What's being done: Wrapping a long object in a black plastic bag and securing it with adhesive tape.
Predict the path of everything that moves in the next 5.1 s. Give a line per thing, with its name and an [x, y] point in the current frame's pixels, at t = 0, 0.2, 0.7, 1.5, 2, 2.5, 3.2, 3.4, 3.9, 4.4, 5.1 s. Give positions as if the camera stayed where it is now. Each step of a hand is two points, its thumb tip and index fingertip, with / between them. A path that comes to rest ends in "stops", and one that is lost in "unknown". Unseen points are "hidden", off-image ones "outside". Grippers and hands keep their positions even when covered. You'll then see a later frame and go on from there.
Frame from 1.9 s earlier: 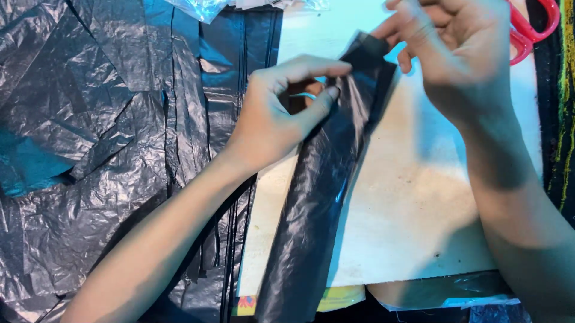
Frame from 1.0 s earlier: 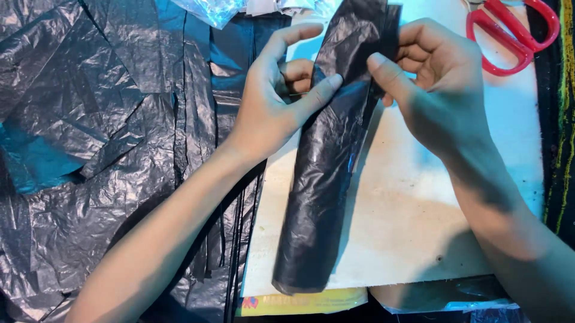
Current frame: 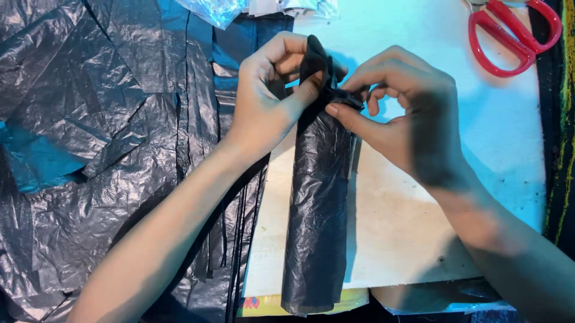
left hand: [325, 75]/[321, 58] [327, 68]/[306, 47] [317, 74]/[321, 41] [331, 77]/[335, 54] [344, 90]/[334, 76] [323, 103]/[330, 62] [309, 87]/[310, 62] [316, 88]/[337, 47] [311, 83]/[312, 53] [320, 102]/[301, 90] [313, 113]/[291, 95]
right hand: [331, 103]/[345, 89] [328, 103]/[346, 85] [328, 116]/[324, 93] [345, 87]/[366, 62] [342, 89]/[365, 68] [347, 91]/[343, 85] [347, 102]/[332, 82] [347, 109]/[333, 87] [361, 115]/[347, 102] [360, 123]/[350, 109] [369, 117]/[357, 118]

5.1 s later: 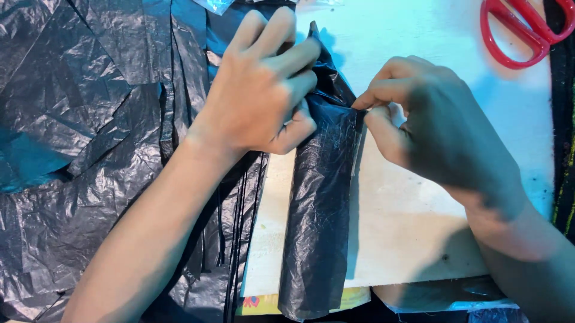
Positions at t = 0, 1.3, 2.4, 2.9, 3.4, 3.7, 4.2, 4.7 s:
left hand: [310, 105]/[287, 85] [318, 117]/[295, 99] [316, 106]/[309, 74] [317, 107]/[313, 68] [316, 117]/[325, 67] [307, 108]/[314, 74] [313, 103]/[326, 47] [312, 102]/[328, 35]
right hand: [371, 109]/[358, 110] [315, 49]/[325, 22] [348, 92]/[355, 92] [332, 52]/[339, 51] [332, 45]/[336, 48] [344, 83]/[355, 72] [345, 106]/[354, 72] [352, 112]/[354, 71]

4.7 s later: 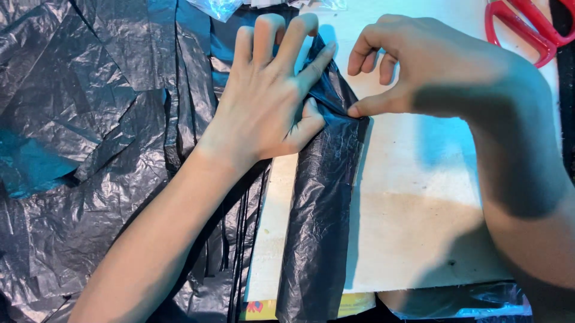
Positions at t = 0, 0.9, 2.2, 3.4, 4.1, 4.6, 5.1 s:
long black plastic-wrapped package: [323, 194] [321, 195] [322, 195] [325, 178] stops
left hand: [316, 106]/[331, 40] [328, 124]/[323, 104] [310, 130]/[329, 95] [325, 74]/[312, 44] [296, 40]/[321, 58] [321, 77]/[310, 56] [324, 55]/[325, 60]
right hand: [356, 116]/[358, 75] [322, 69]/[328, 30] [315, 51]/[325, 43] [345, 58]/[339, 40] [371, 59]/[345, 63] [341, 73]/[348, 57] [351, 88]/[354, 77]

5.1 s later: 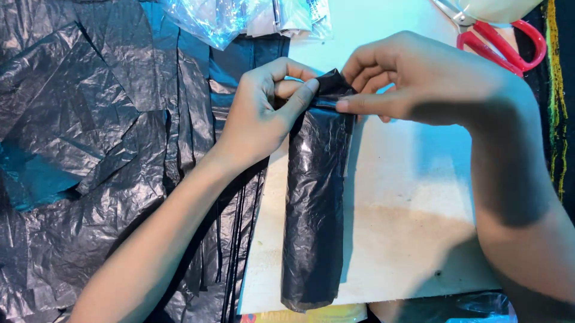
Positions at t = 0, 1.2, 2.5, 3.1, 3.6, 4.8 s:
long black plastic-wrapped package: [315, 193] [321, 161] [338, 126] [331, 109] [291, 123] [283, 146]
left hand: [315, 83]/[316, 87] [323, 89]/[325, 63] [273, 48]/[277, 25] [298, 60]/[307, 45] [283, 48]/[285, 32] [295, 67]/[307, 48]
right hand: [340, 110]/[343, 100] [341, 69]/[330, 32] [313, 106]/[334, 42] [322, 57]/[319, 42] [351, 23]/[346, 31] [343, 60]/[340, 36]

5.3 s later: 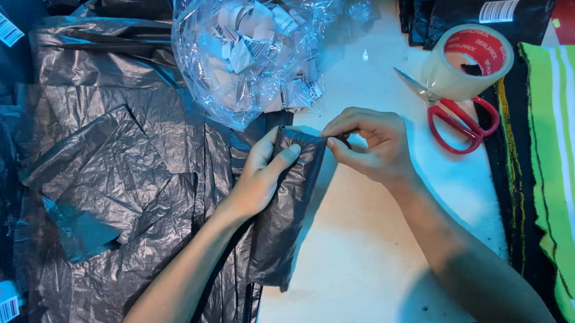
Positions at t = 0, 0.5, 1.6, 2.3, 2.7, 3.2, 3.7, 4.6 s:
long black plastic-wrapped package: [285, 205] [286, 205] [285, 205] [270, 238] [297, 221] [302, 215] [300, 219] [314, 222]
left hand: [298, 143]/[310, 143] [290, 139]/[296, 123] [301, 140]/[300, 153] [281, 155]/[316, 187] [265, 140]/[300, 132] [310, 152]/[290, 140] [302, 144]/[297, 146] [313, 153]/[302, 145]
right hand: [325, 138]/[325, 136] [320, 135]/[324, 125] [327, 128]/[319, 131] [312, 186]/[285, 153] [308, 164]/[307, 144] [331, 130]/[317, 142] [324, 129]/[312, 129] [318, 140]/[318, 137]

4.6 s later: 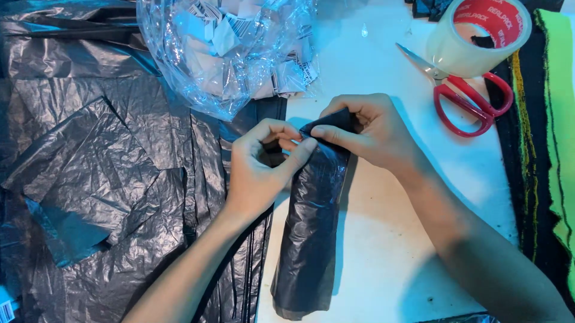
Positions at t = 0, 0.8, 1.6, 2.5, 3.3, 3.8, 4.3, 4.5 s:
long black plastic-wrapped package: [312, 215] [313, 217] [313, 221] [281, 144] [279, 137] [305, 161] [339, 227] [337, 225]
left hand: [309, 142]/[296, 134] [299, 141]/[300, 131] [304, 147]/[307, 139] [194, 93]/[197, 85] [189, 95]/[198, 91] [230, 105]/[232, 104] [304, 143]/[312, 142] [301, 144]/[311, 132]
right hand: [313, 127]/[313, 124] [312, 132]/[309, 122] [309, 147]/[313, 104] [324, 200]/[302, 169] [323, 196]/[337, 197] [338, 196]/[356, 187] [324, 148]/[331, 154] [327, 145]/[316, 142]

